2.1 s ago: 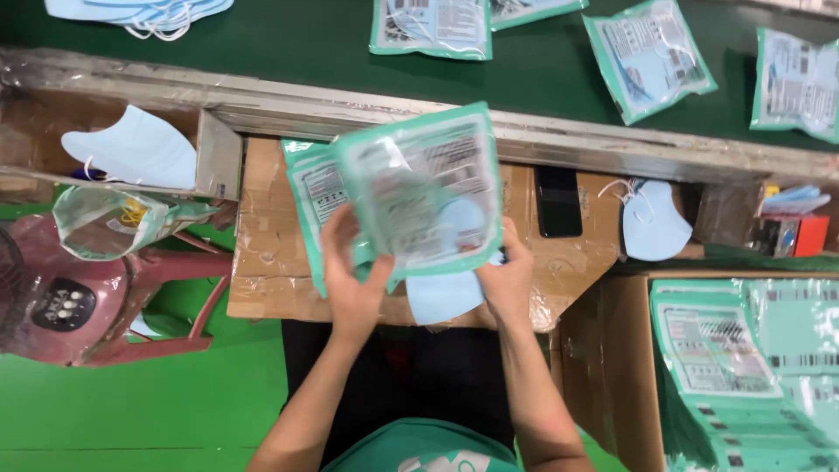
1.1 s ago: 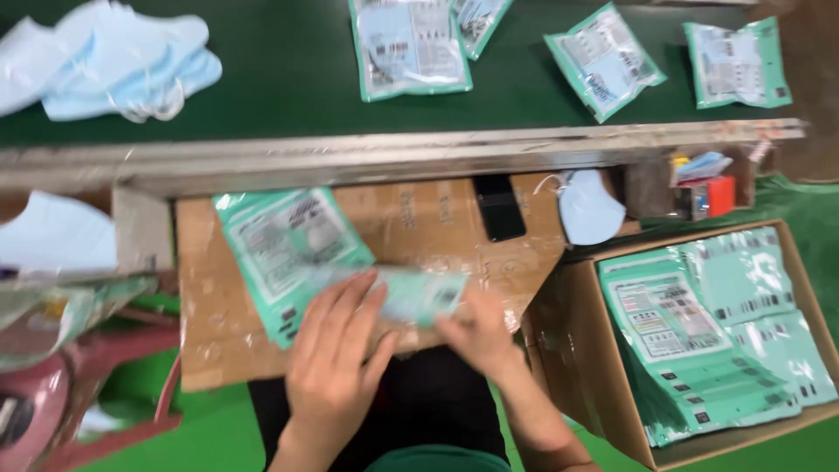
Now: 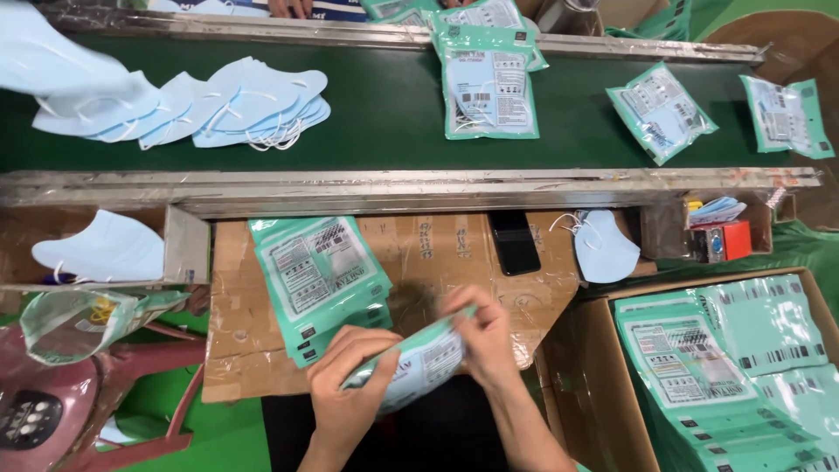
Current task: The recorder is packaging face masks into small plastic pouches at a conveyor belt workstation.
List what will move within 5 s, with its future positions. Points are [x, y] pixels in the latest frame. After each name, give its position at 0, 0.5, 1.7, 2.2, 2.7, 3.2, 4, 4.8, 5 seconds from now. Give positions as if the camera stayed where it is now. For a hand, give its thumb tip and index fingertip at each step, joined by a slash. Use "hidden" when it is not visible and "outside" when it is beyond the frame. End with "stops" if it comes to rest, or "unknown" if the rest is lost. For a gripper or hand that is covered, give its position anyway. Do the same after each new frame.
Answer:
green plastic mask pouch: [413, 363] [429, 316] [624, 141] stops
green plastic mask pouch: [317, 275] [317, 275] [317, 275] [317, 275] [314, 275] [315, 266] [386, 250] [391, 271] [409, 328]
bunch of blue face masks: [417, 370] [415, 334] hidden hidden hidden hidden hidden hidden hidden
bunch of blue face masks: [243, 105] [243, 105] [425, 307] [444, 316] [458, 288] [350, 327] [393, 326] [377, 285] [382, 345]
left hand: [395, 349]/[389, 341] [399, 316]/[385, 301] [454, 346]/[414, 269] [455, 339]/[426, 278] [352, 320]/[353, 303] [338, 315]/[337, 293] [367, 344]/[350, 330] [439, 376]/[437, 350] [393, 359]/[388, 329]
right hand: [451, 312]/[453, 313] [429, 306]/[434, 302] [451, 332]/[469, 270] [448, 335]/[489, 271] [490, 282]/[488, 265] [383, 298]/[376, 287] [422, 301]/[429, 295] [437, 311]/[431, 307] [434, 337]/[443, 310]

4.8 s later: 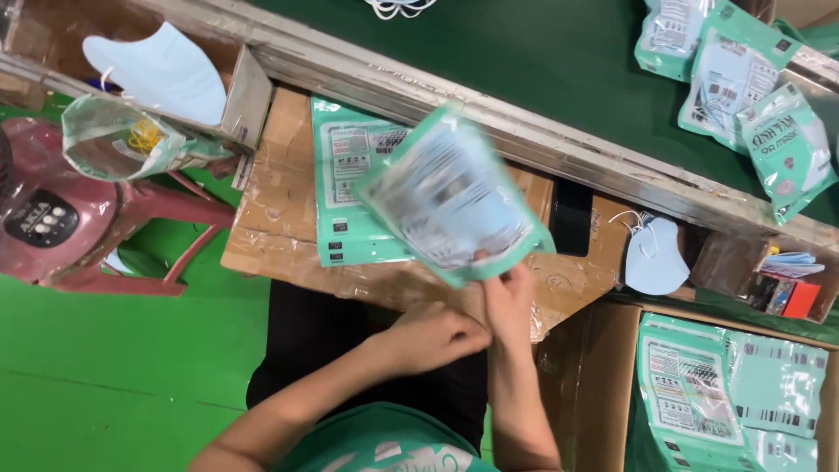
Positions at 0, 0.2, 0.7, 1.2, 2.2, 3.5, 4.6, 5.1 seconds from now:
green plastic mask pouch: [452, 197] [468, 259] [470, 291] [473, 298] outside [658, 93] stops
green plastic mask pouch: [354, 170] [354, 170] [354, 170] [354, 170] [354, 170] [376, 160] [376, 173] [376, 173]
stack of empty green pouches: [357, 184] [357, 184] [357, 184] [357, 184] [357, 184] [376, 173] [375, 184] [375, 184]
bunch of blue face masks: [456, 203] [474, 266] [466, 299] [467, 308] hidden hidden hidden hidden
bunch of blue face masks: hidden hidden hidden hidden outside outside outside [517, 101]
left hand: [479, 315]/[484, 291] [464, 283]/[474, 251] [429, 262]/[432, 261] [444, 268]/[442, 263] [479, 303]/[474, 255] [322, 156]/[299, 129] [363, 64]/outside [505, 150]/[525, 139]
right hand: [492, 253]/[485, 247] [488, 277]/[508, 254] [533, 268]/[534, 269] [521, 271]/[521, 277] [552, 76]/[590, 31] [443, 166]/[448, 140] [457, 187]/[448, 166] [532, 219]/[587, 180]

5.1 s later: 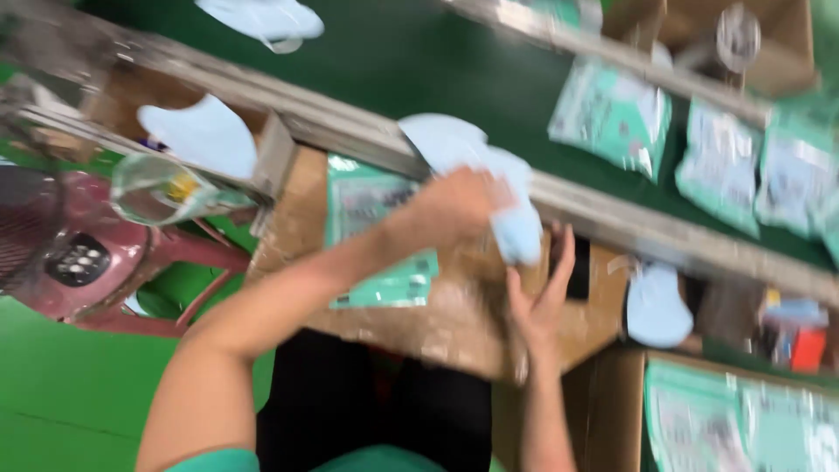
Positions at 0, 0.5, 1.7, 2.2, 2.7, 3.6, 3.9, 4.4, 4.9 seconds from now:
green plastic mask pouch: [378, 223] [378, 223] [378, 223] [378, 223] [374, 235] [414, 257] [401, 249] [412, 265] [454, 325]
bunch of blue face masks: [478, 177] [531, 297] [526, 301] [520, 309] [524, 302] [453, 303] [477, 310] [472, 262] [555, 341]
left hand: [486, 212]/[502, 202] [486, 341]/[481, 268] [498, 337]/[481, 264] [498, 332]/[488, 277] [381, 291]/[391, 277] [430, 315]/[436, 307] [416, 308]/[404, 284] [427, 335]/[426, 319] [459, 335]/[470, 316]
right hand: [514, 272]/[558, 235] [500, 337]/[542, 284] [484, 328]/[539, 285] [490, 339]/[536, 305] [530, 312]/[538, 302] [456, 292]/[465, 283] [457, 304]/[480, 287] [456, 316]/[447, 309] [488, 340]/[508, 324]

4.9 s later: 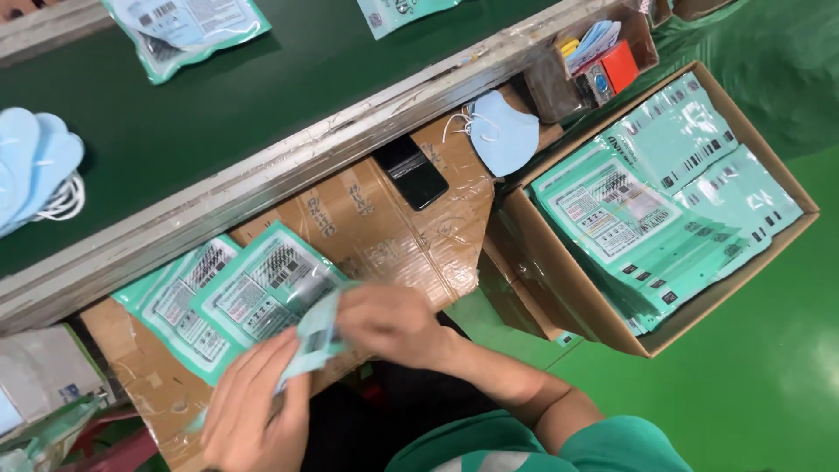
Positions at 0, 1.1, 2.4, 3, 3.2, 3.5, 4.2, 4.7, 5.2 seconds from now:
green plastic mask pouch: [304, 344] [328, 362] [379, 34] stops
green plastic mask pouch: [269, 291] [269, 291] [222, 294] [212, 304] [210, 305] [226, 300] [200, 306] stops
stack of empty green pouches: [203, 308] [203, 308] [205, 320] [205, 318] [204, 318] [224, 311] [198, 321] stops
bunch of blue face masks: [308, 347] [335, 369] hidden hidden hidden hidden hidden hidden hidden
left hand: [306, 355]/[292, 338] [299, 369]/[294, 361] [196, 350]/[162, 341] [192, 334]/[161, 324] [196, 334]/[157, 327] [176, 312]/[145, 304] [154, 332]/[125, 325] [68, 260]/outside [80, 160]/[59, 128]
right hand: [346, 327]/[342, 305] [338, 332]/[341, 324] [290, 260]/[286, 249] [269, 307]/[261, 263] [271, 298]/[263, 253] [246, 265]/[250, 225] [253, 239]/[247, 219] [296, 242]/[279, 228] [311, 245]/[302, 219]

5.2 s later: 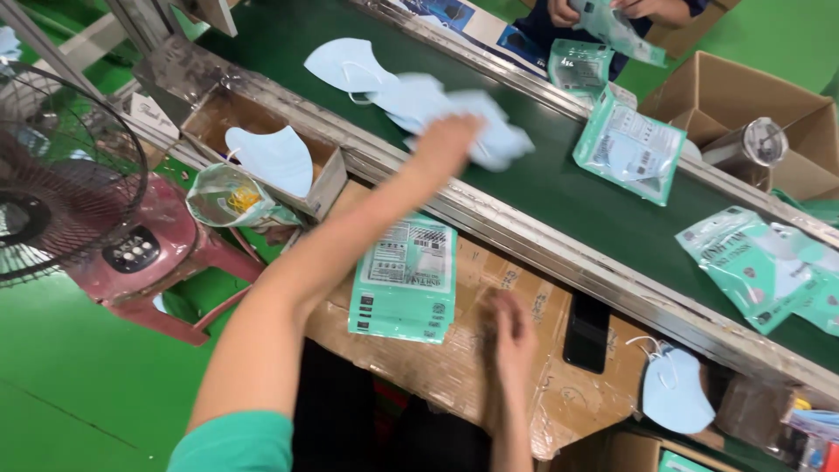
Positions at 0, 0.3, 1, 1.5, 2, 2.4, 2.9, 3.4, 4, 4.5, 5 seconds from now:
green plastic mask pouch: [406, 266] [406, 266] [406, 266] [406, 266] [406, 266] [406, 266] [412, 274] [453, 278] [441, 281] [494, 311] [494, 362]
bunch of blue face masks: [452, 118] [543, 347] [528, 371] [527, 365] [533, 373] [554, 364] [444, 334] [462, 340] [476, 323] [482, 311] [476, 364]
left hand: [465, 147]/[479, 129] [544, 379]/[569, 373] [506, 382]/[519, 310] [508, 407]/[500, 319] [511, 396]/[516, 334] [464, 350]/[475, 334] [423, 317]/[429, 307] [452, 343]/[454, 330] [455, 333]/[450, 313] [487, 425]/[493, 412] [447, 355]/[446, 344]
right hand: [502, 310]/[510, 291] [552, 360]/[570, 330] [519, 383]/[587, 345] [518, 383]/[578, 352] [510, 395]/[562, 359] [570, 380]/[570, 366] [470, 328]/[476, 310] [480, 331]/[495, 326] [494, 345]/[504, 328] [507, 356]/[518, 339] [552, 370]/[562, 357]

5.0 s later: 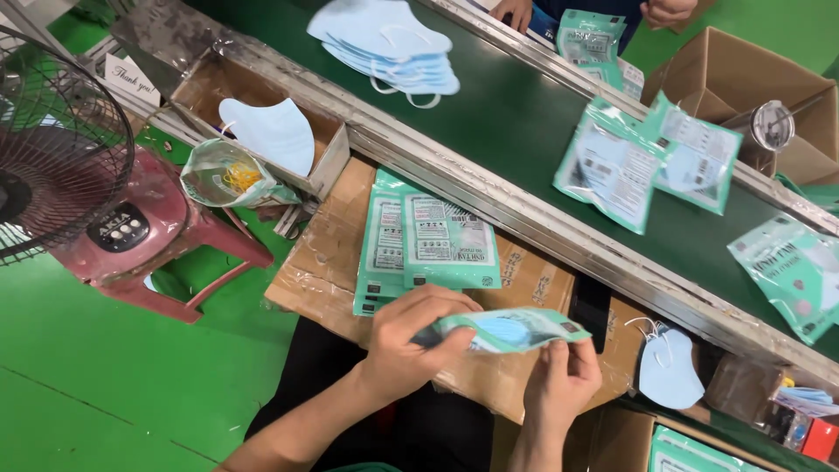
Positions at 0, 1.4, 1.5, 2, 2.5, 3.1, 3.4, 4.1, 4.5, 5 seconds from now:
green plastic mask pouch: [505, 330] [671, 241] stops
green plastic mask pouch: [450, 239] [450, 239] [450, 239] [450, 239] [450, 239] [454, 245] [449, 248] [485, 271] [460, 255] [519, 340]
bunch of blue face masks: [387, 47] [456, 78] [529, 160] [554, 324] [557, 340] [544, 318] [495, 304] [508, 325] [504, 306] [546, 331]
left hand: [467, 323]/[466, 313] [466, 102]/[475, 89] [518, 184]/[532, 173] [523, 381]/[526, 298] [517, 374]/[529, 314] [443, 285]/[451, 277] [451, 281]/[461, 273] [467, 314]/[454, 278] [469, 320]/[470, 306] [509, 361]/[522, 330]
right hand: [558, 337]/[568, 325] [552, 289]/[569, 268] [576, 291]/[610, 264] [536, 360]/[581, 328] [518, 370]/[585, 337] [554, 329]/[559, 316] [500, 295]/[510, 279] [515, 323]/[524, 309] [493, 344]/[484, 333] [527, 362]/[547, 344]

